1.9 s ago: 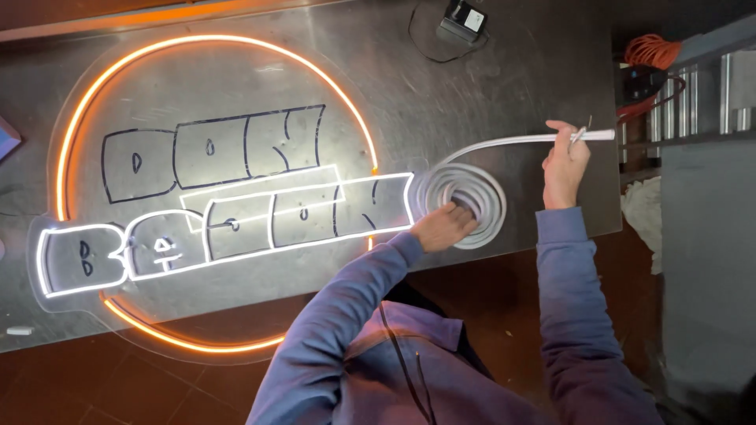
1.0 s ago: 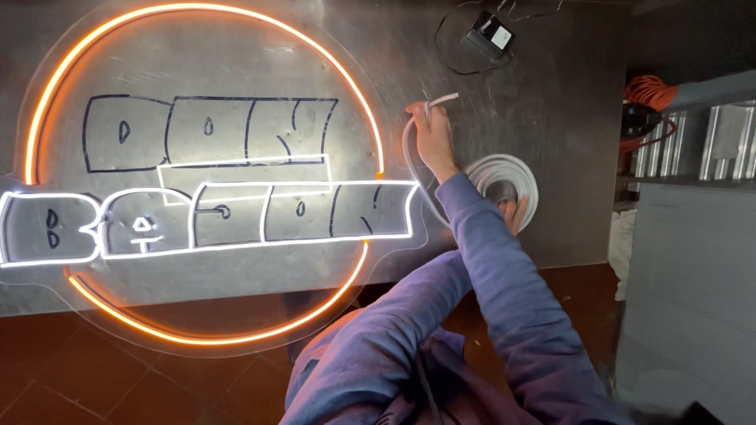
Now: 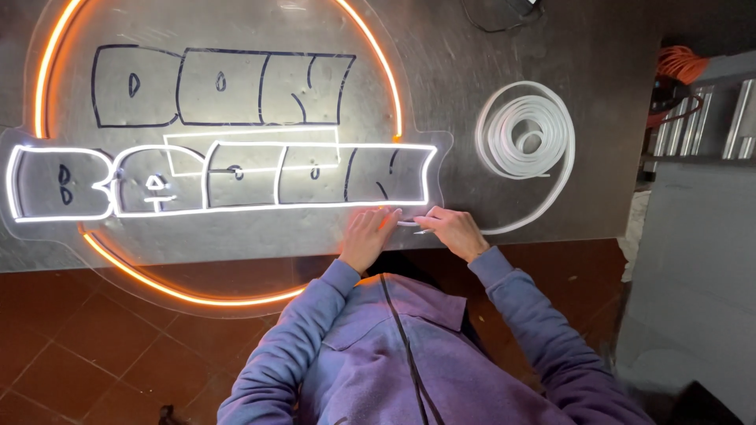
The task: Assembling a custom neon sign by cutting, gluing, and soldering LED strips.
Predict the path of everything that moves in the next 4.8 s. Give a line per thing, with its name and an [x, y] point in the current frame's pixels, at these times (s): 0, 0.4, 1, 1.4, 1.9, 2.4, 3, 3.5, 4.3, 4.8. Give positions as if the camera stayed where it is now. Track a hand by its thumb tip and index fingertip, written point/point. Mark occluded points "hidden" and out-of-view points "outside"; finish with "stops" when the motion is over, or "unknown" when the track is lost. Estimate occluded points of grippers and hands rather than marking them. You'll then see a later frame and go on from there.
coil of white LED neon strip: [523, 135] [524, 141] [521, 143] [519, 136] [467, 130] [399, 150] [282, 160] [238, 134] [192, 110] [248, 111]
slim metal craft knife: [425, 231] [433, 240] [433, 246] [473, 205] hidden hidden [392, 160] [140, 96] [20, 21] hidden
left hand: [392, 223]/[400, 211] [395, 251]/[399, 241] [392, 249]/[394, 240] [332, 235]/[335, 225] [276, 232]/[271, 227] [144, 208]/[125, 205] outside outside [23, 121]/[13, 106] [39, 124]/[30, 110]
right hand: [426, 227]/[418, 222] [427, 238]/[419, 232] [424, 245]/[423, 240] [456, 202]/[464, 193] [448, 158]/[492, 125] [420, 162]/[442, 145] [369, 147]/[400, 147] [128, 97]/[123, 89] [17, 40]/[12, 36] [42, 42]/[57, 43]

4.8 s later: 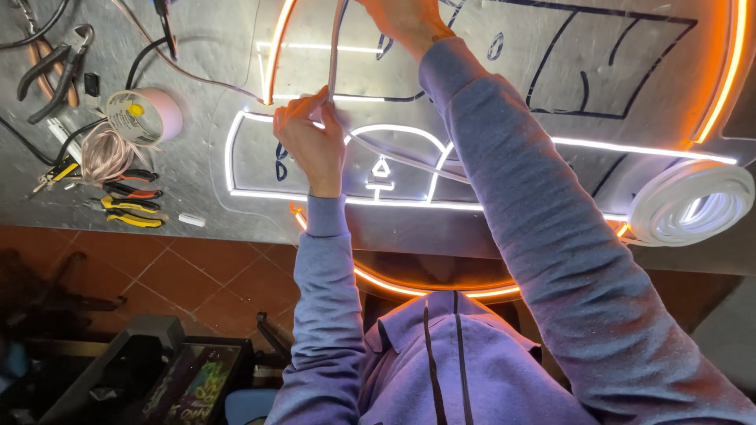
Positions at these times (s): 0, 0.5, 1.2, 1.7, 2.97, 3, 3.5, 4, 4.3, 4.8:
coil of white LED neon strip: [691, 204] [691, 201] [663, 202] [660, 196] [629, 183] [627, 182] [614, 173] [611, 172] [608, 185] [599, 201]
slim metal craft knife: hidden hidden [352, 72] [338, 94] [330, 90] [329, 91] [334, 90] [340, 88] [344, 88] hidden
left hand: [331, 108]/[328, 90] [331, 100]/[330, 93] stops
right hand: outside outside/[370, 4] [350, 77]/[340, 66] [342, 101]/[335, 91] [342, 98]/[339, 94] [341, 98]/[338, 93] [346, 91]/[345, 92] [357, 90]/[343, 82] [341, 86]/[366, 92] [347, 87]/[369, 97]

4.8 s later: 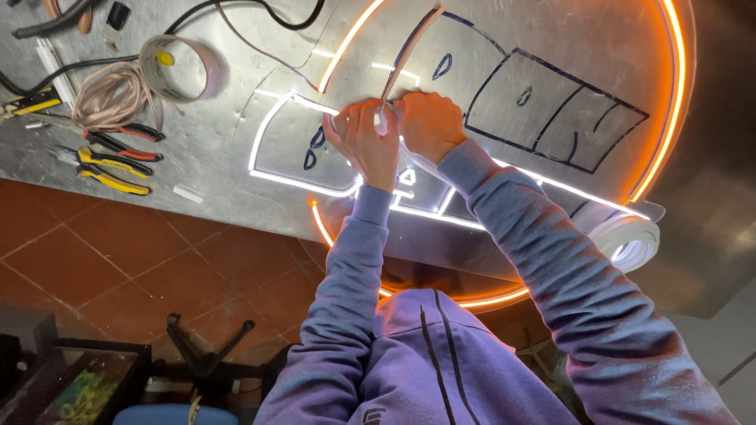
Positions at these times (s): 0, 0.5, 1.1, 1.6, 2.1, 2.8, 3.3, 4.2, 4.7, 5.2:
coil of white LED neon strip: [626, 243] [627, 252] [637, 271] [648, 292] [656, 295] [660, 304] [727, 332] [615, 240] [666, 309] [666, 309]
short piece of white LED neon strip: hidden hidden hidden [410, 65] [410, 65] [410, 65] [410, 65] [410, 58] [429, 160] [453, 290]
slim metal craft knife: hidden hidden hidden [400, 116] [409, 126] [470, 192] [557, 259] [641, 325] [629, 323] [531, 400]
left hand: [389, 105]/[384, 108] [391, 105]/[386, 107] [392, 130]/[384, 106] [398, 124]/[387, 117] [406, 142]/[400, 134] [448, 178]/[443, 170] [653, 335]/[650, 330] [422, 123]/[418, 99] [479, 171]/[487, 161] [507, 397]/[519, 390]
right hand: [395, 101]/[409, 116] [397, 100]/[414, 111] [393, 110]/[412, 121] [409, 124]/[413, 135] [410, 136]/[416, 150] [448, 203]/[454, 189] [572, 287]/[570, 289] [616, 313]/[645, 308] [642, 340]/[618, 314] [542, 412]/[517, 401]

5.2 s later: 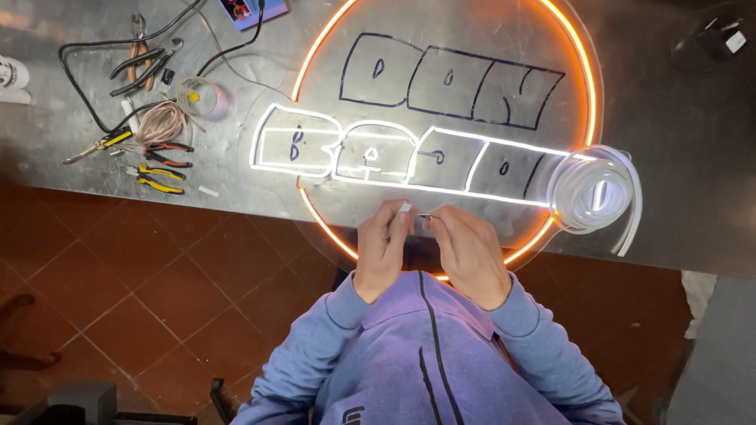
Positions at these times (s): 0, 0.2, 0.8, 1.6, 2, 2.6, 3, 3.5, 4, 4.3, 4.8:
short piece of white LED neon strip: [402, 214] [404, 224] [395, 238] [388, 242] [389, 244] [388, 241] [388, 239] [389, 242] [396, 257] [408, 256] [407, 243]
slim metal craft knife: [429, 217] [422, 223] [415, 234] [420, 247] [420, 248] [417, 246] [420, 240] [457, 236] [429, 240] [431, 236] [442, 231]
left hand: [405, 212]/[417, 211] [406, 220]/[421, 212] [403, 231]/[417, 227] [411, 241]/[417, 238] [409, 242]/[414, 240] [404, 242]/[413, 237] [405, 240]/[419, 231] [409, 244]/[415, 246] [413, 269]/[421, 248] [416, 259]/[423, 247] [420, 247]/[424, 228]
right hand: [435, 219]/[424, 227] [424, 223]/[419, 238] [419, 234]/[420, 253] [425, 238]/[434, 271] [419, 239]/[429, 272] [414, 234]/[421, 265] [422, 231]/[421, 261] [413, 239]/[419, 235] [416, 263]/[423, 268] [411, 255]/[420, 258] [450, 235]/[430, 241]

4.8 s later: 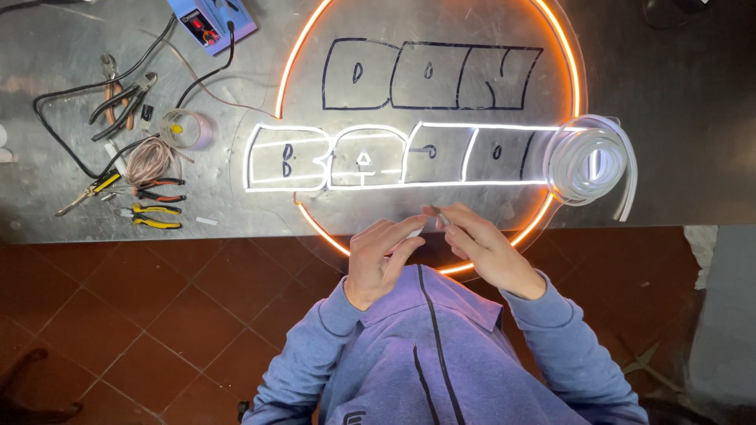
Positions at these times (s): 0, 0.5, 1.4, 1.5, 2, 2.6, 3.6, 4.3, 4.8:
short piece of white LED neon strip: [409, 235] [420, 246] [419, 247] [421, 247] [415, 248] [422, 256] [416, 252] [417, 266] [412, 270]
slim metal craft knife: [443, 218] [471, 230] [456, 248] [450, 247] [446, 248] [445, 255] [479, 232] [478, 246] [472, 251]
left hand: [424, 237]/[426, 218] [433, 248]/[438, 228] [432, 250]/[433, 243] [434, 248]/[435, 243] [435, 244]/[434, 240] [441, 261]/[441, 253] [439, 251]/[442, 239] [434, 262]/[450, 251] [428, 264]/[442, 257]
right hand: [451, 221]/[433, 230] [442, 239]/[437, 234] [464, 251]/[444, 242] [458, 249]/[441, 245] [454, 254]/[439, 247] [444, 257]/[433, 246] [470, 234]/[454, 227] [446, 244]/[440, 242] [441, 251]/[435, 249]

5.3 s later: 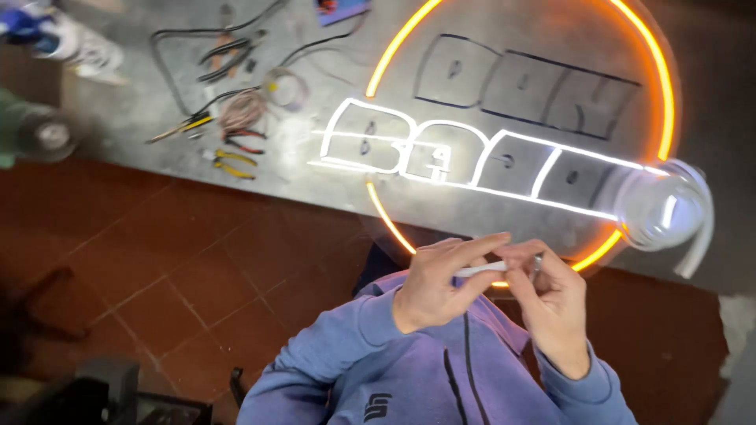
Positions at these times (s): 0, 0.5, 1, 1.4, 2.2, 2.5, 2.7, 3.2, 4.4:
short piece of white LED neon strip: [480, 269] [426, 254] [417, 221] [369, 183] [301, 147] [315, 143] [279, 129] [320, 156] [317, 162]
slim metal craft knife: [536, 267] [509, 240] [470, 229] [413, 203] [348, 180] [362, 167] [355, 162] [340, 168] [357, 183]
left hand: [498, 280]/[504, 238] [387, 270]/[389, 261] [341, 246]/[352, 263] [326, 204]/[328, 203] [278, 118]/[295, 112] [275, 128]/[291, 128] [279, 128]/[308, 135] [327, 159]/[337, 153] [342, 164]/[347, 164]
right hand: [508, 275]/[500, 258] [479, 244]/[476, 237] [453, 209]/[452, 213] [401, 182]/[401, 186] [326, 175]/[328, 174] [348, 170]/[344, 161] [360, 160]/[342, 157] [343, 168]/[335, 176] [357, 179]/[360, 203]

